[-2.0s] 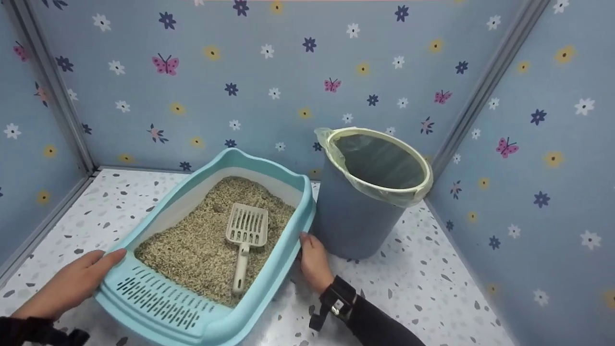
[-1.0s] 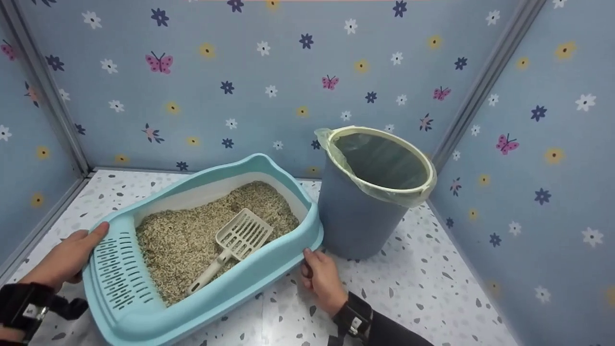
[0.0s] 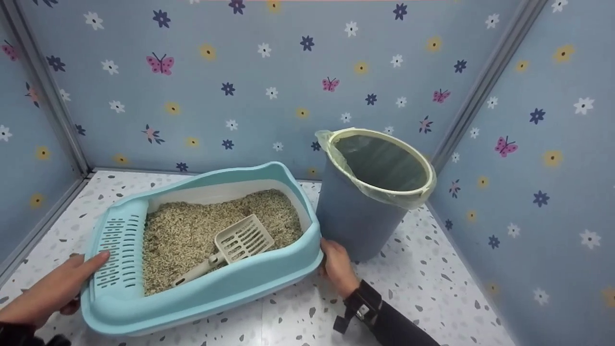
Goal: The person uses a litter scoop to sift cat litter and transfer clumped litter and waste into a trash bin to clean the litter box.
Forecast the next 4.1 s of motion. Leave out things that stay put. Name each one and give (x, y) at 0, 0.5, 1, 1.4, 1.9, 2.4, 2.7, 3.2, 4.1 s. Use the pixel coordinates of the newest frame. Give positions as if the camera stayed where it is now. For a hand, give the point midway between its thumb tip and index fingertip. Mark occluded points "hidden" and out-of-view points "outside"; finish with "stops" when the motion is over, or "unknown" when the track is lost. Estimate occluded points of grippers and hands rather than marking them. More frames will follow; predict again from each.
light blue litter box: (205, 245) (207, 243) (208, 243) (211, 243) (212, 243) (215, 243) (218, 243) (220, 243) (227, 244)
beige slotted litter scoop: (234, 246) (234, 246) (233, 248) (230, 252) (229, 252) (226, 252) (222, 252) stops
left hand: (105, 255) (101, 239) (96, 263) (92, 242) (104, 254) (119, 243) (127, 234) (145, 241) (153, 225)
right hand: (312, 242) (313, 256) (308, 237) (309, 257) (308, 245) (311, 239) (309, 250) (314, 238) (313, 249)

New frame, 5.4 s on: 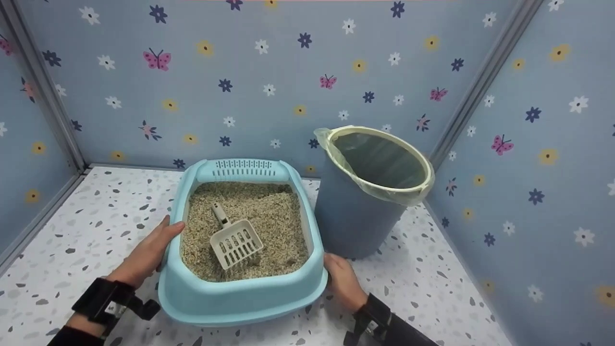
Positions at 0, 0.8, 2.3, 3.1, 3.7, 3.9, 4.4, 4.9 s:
beige slotted litter scoop: (233, 238) (236, 238) (229, 245) (230, 206) (256, 194) (256, 194) (261, 193) (271, 196)
right hand: (310, 255) (324, 247) (247, 221) (255, 195) (273, 195) (276, 198) (281, 189) (287, 191)

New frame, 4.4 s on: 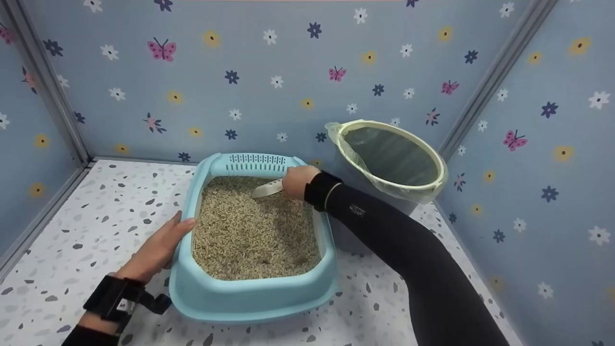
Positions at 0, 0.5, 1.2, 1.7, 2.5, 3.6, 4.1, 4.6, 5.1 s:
beige slotted litter scoop: (270, 188) (280, 192) (288, 212) (257, 193) (274, 188) (290, 198) (290, 197) (294, 206) (289, 219)
right hand: (289, 184) (295, 186) (295, 192) (278, 188) (288, 191) (291, 181) (292, 186) (295, 188) (290, 194)

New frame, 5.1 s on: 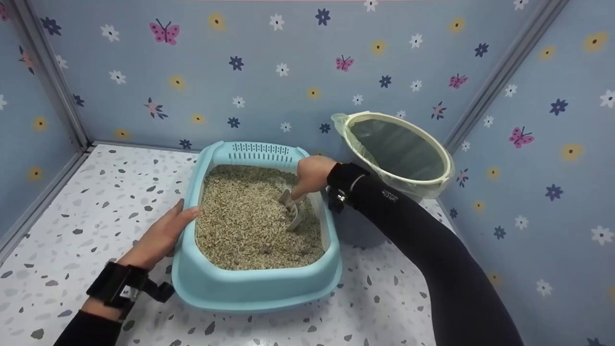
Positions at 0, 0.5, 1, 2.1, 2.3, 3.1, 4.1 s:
beige slotted litter scoop: (292, 210) (281, 217) (272, 220) (245, 233) (240, 232) (234, 199) (261, 180)
right hand: (294, 185) (284, 193) (280, 206) (241, 226) (242, 224) (261, 200) (287, 190)

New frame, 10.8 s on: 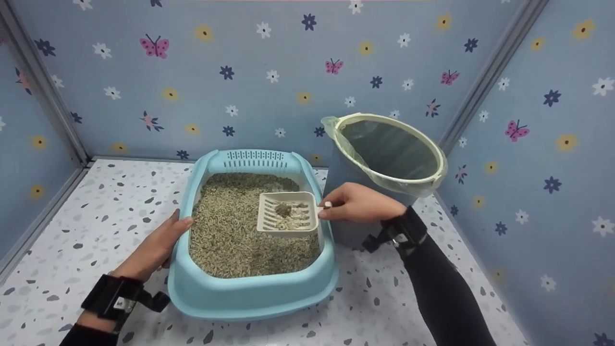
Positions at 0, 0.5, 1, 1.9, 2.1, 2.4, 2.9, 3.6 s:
beige slotted litter scoop: (290, 212) (277, 219) (266, 229) (283, 211) (289, 195) (316, 163) (375, 129) (379, 140)
small brown litter clump: (283, 210) (277, 216) (261, 224) (282, 207) (288, 191) (314, 161) (375, 128) (372, 152)
right hand: (313, 214) (307, 219) (297, 225) (314, 213) (324, 199) (343, 173) (396, 146) (403, 150)

